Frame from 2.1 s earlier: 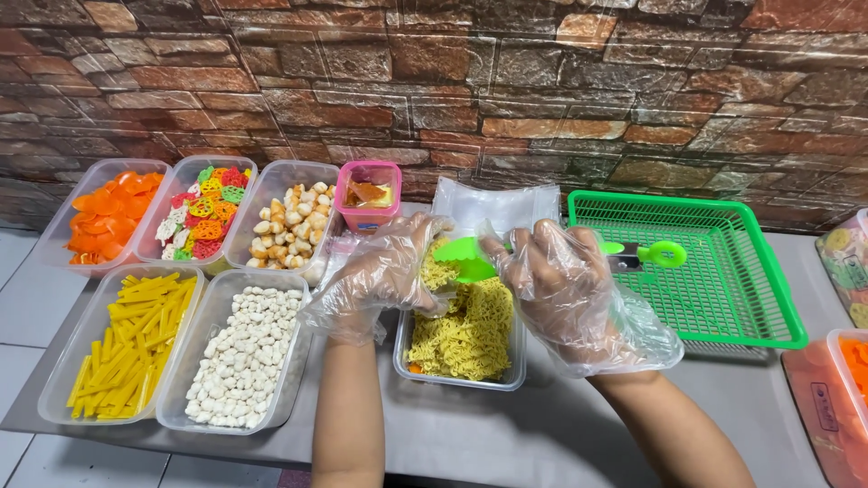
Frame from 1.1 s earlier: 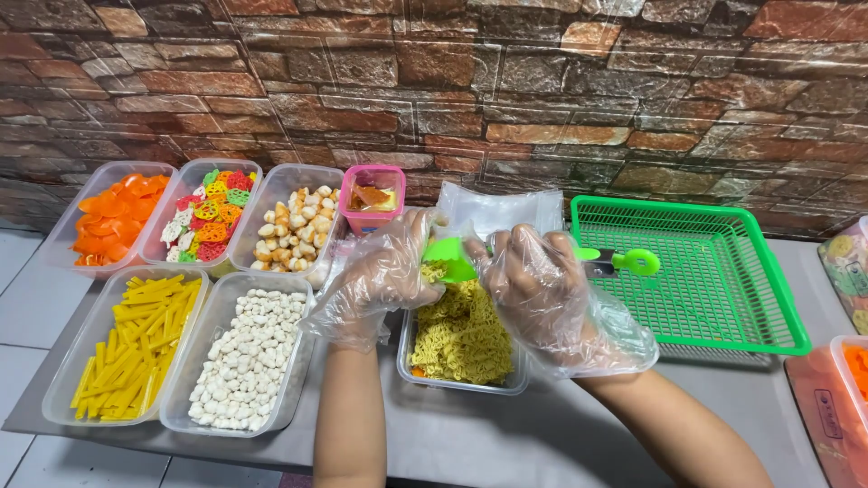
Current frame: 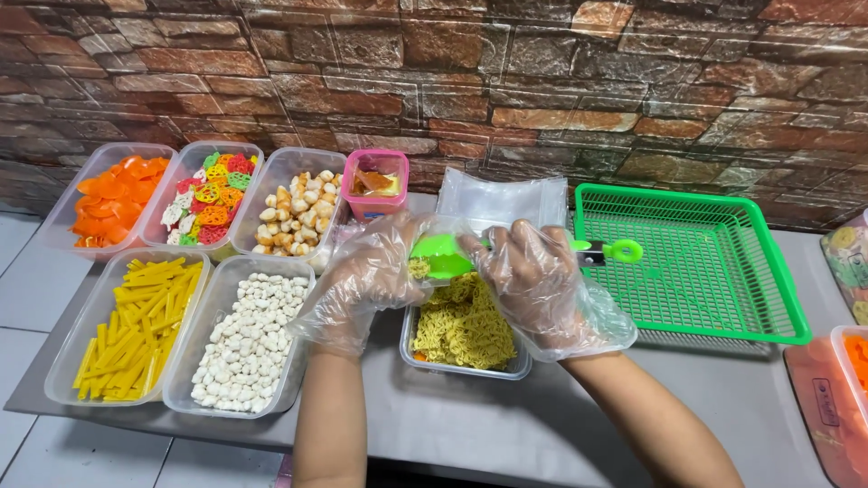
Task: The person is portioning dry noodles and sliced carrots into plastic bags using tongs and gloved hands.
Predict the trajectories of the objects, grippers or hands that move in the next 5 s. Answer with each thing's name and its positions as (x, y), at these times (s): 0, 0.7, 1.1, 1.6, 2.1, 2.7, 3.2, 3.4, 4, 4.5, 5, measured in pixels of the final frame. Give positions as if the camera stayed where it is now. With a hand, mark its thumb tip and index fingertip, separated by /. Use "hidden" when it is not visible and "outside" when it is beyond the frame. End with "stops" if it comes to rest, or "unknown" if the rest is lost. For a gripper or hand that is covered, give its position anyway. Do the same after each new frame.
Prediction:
green tongs: (518, 252) (500, 251) (504, 256) (485, 251) (465, 244) (461, 232) (461, 235) (461, 234) (464, 234) (594, 224) (663, 264)
left hand: (430, 293)/(429, 212) (430, 281)/(428, 221) (432, 287)/(431, 226) (431, 293)/(438, 235) (423, 295)/(429, 236) (422, 278)/(424, 232) (432, 278)/(439, 223) (430, 281)/(438, 216) (429, 285)/(437, 225) (418, 281)/(432, 229) (420, 274)/(434, 222)
right hand: (480, 238)/(462, 226) (497, 257)/(465, 235) (514, 265)/(487, 247) (516, 253)/(494, 231) (506, 214)/(488, 206) (449, 244)/(443, 239) (440, 265)/(453, 252) (437, 262)/(456, 253) (446, 262)/(457, 254) (599, 252)/(594, 201) (691, 289)/(656, 241)

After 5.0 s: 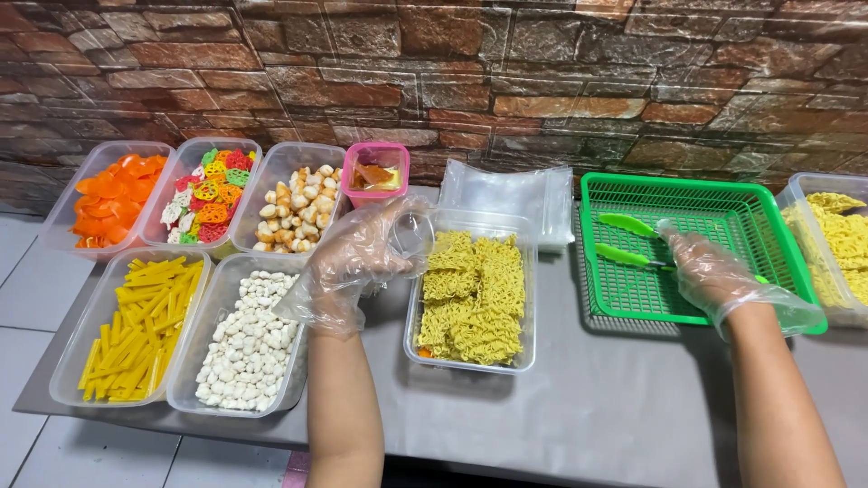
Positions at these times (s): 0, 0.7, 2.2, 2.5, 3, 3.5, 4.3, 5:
clear tub of dry noodles: (472, 297) (472, 297) (472, 297) (472, 297) (474, 305) (471, 307) (395, 285) outside
clear plastic bag: (408, 243) (414, 240) (508, 194) (508, 202) stops
left hand: (418, 267)/(431, 214) (446, 281)/(427, 199) (401, 239)/(384, 234) (394, 246)/(379, 250) (406, 239)/(389, 255) (409, 242)/(391, 264) (366, 247)/(360, 256) outside
right hand: (696, 277)/(659, 229) (460, 249)/(455, 221) (564, 210)/(575, 191) (540, 259)/(545, 259) (508, 270)/(521, 272) (514, 270)/(521, 265) (464, 249)/(474, 247) (28, 266)/(76, 269)

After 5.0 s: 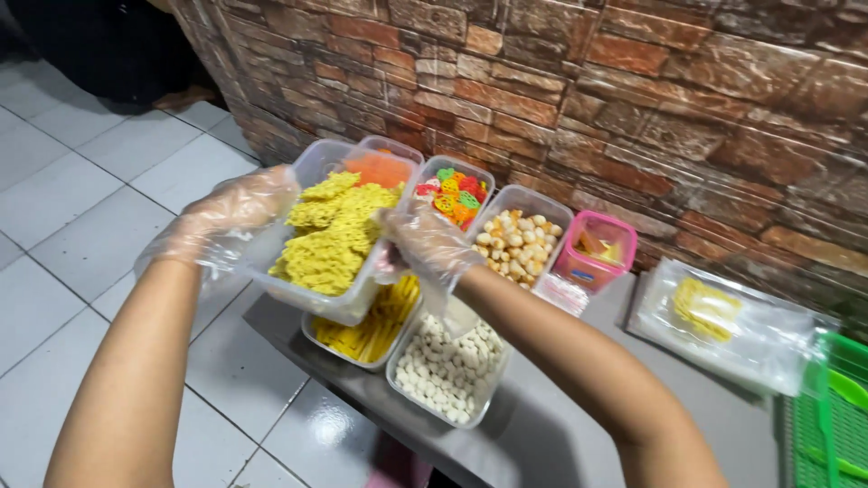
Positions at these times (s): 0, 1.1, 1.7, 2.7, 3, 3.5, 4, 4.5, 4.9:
clear tub of dry noodles: (332, 233) (293, 264) (280, 258) stops
clear tub of carrot slices: (380, 168) (380, 168) (376, 179) (371, 144) (388, 146) (463, 227) (570, 311) (641, 396) (668, 430)
left hand: (303, 197)/(302, 187) (264, 241)/(272, 216) (338, 179)/(325, 171) (319, 127)/(326, 132) (334, 125)/(337, 140) (413, 203)/(411, 212) (503, 269)/(496, 268) (568, 345)/(552, 341) (583, 384)/(572, 375)
right hand: (368, 225)/(375, 235) (323, 264)/(331, 276) (383, 189)/(397, 202) (389, 140)/(401, 152) (412, 146)/(420, 160) (490, 226)/(494, 233) (602, 308)/(596, 328) (697, 402)/(681, 419) (725, 434)/(715, 471)

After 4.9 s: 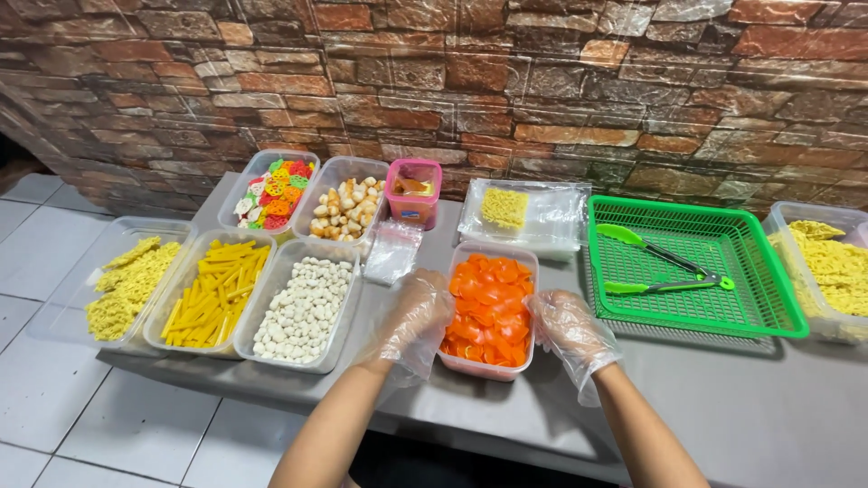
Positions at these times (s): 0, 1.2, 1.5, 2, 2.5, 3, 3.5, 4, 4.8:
clear tub of carrot slices: (488, 310) (510, 304) stops
clear plastic bag: (526, 213) (528, 214) (526, 214) (516, 213) (517, 200) (482, 257) (461, 277) stops
dry noodle block: (503, 207) (503, 207) (502, 209) (487, 211) (487, 200) (465, 245) (441, 297) (447, 299) hidden
left hand: (445, 307)/(437, 304) (471, 260)/(458, 273) (477, 232)/(460, 229) (460, 230)/(447, 230) (439, 205)/(453, 208) (472, 228)/(519, 216) (492, 302)/(505, 225) (480, 298)/(500, 235) (484, 287)/(487, 237)
right hand: (530, 298)/(532, 329) (574, 220)/(591, 215) (579, 218)/(589, 213) (569, 213)/(570, 205) (562, 195)/(577, 183) (496, 245)/(510, 232) (569, 255)/(563, 242) (651, 320)/(665, 253) (645, 311)/(662, 249)

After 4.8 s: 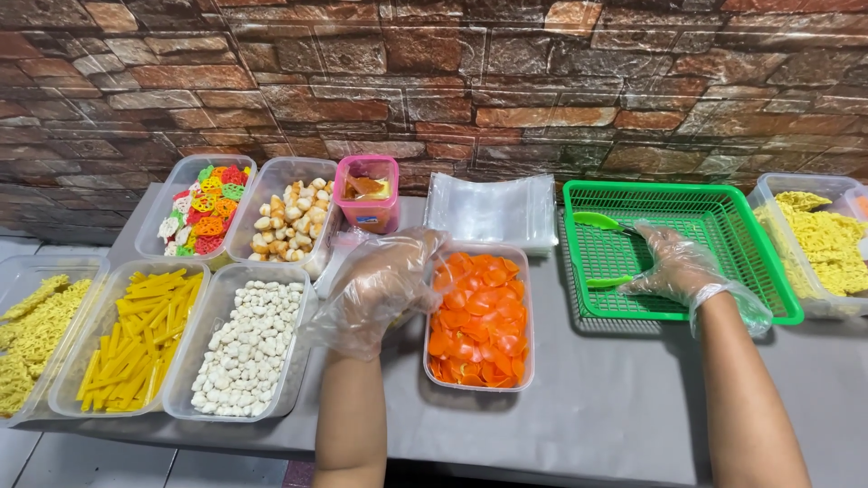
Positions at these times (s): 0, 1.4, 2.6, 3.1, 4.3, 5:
green tongs: (635, 253) (640, 255) (525, 248) (539, 240) (575, 304) (569, 284)
clear tub of carrot slices: (477, 319) (477, 319) (477, 319) (504, 306) (510, 297) (510, 297)
left hand: (438, 303)/(440, 239) (434, 297)/(442, 255) (437, 302)/(445, 253) (443, 310)/(450, 263) (450, 319)/(451, 279) (454, 331)/(456, 291)
right hand: (622, 293)/(637, 225) (627, 296)/(636, 227) (505, 275)/(532, 266) (533, 268)/(558, 252) (552, 349)/(554, 267) (546, 321)/(561, 289)

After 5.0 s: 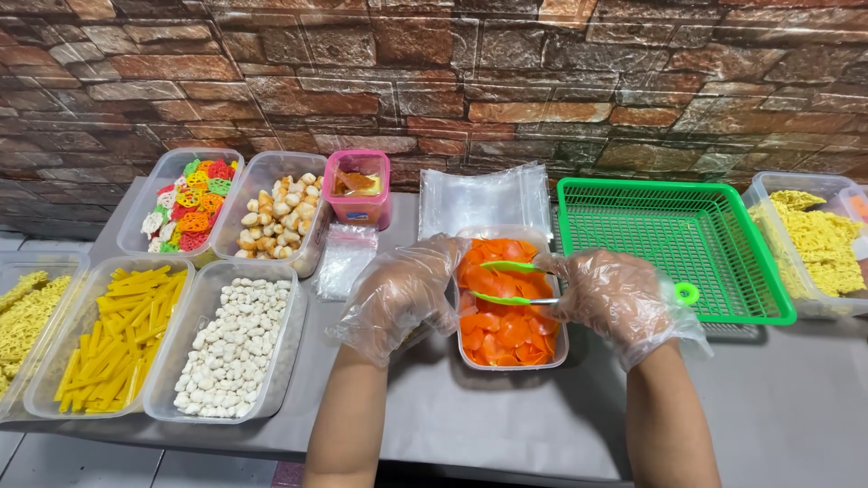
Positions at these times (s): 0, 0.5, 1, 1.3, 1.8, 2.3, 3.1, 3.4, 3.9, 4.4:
green tongs: (570, 285) (570, 280) (570, 274) (572, 268) (579, 261) (579, 256) (554, 256) (588, 280) (571, 279) (566, 263)
bunch of carrot slices: (505, 283) (502, 281) (503, 279) (506, 275) (505, 267) (502, 268) (490, 262) hidden hidden hidden
left hand: (452, 332)/(454, 291) (454, 346)/(470, 257) (458, 320)/(472, 247) (429, 305)/(439, 259) (416, 303)/(420, 268) (407, 298)/(405, 277) (467, 296)/(453, 300) (458, 306)/(443, 318) (454, 313)/(439, 323) (458, 301)/(443, 318)
right hand: (545, 321)/(561, 289) (563, 308)/(565, 303) (556, 301)/(580, 289) (553, 293)/(565, 272) (556, 287)/(568, 257) (554, 280)/(561, 245) (540, 263)/(541, 256) (567, 324)/(572, 233) (547, 317)/(543, 247) (539, 285)/(536, 249)

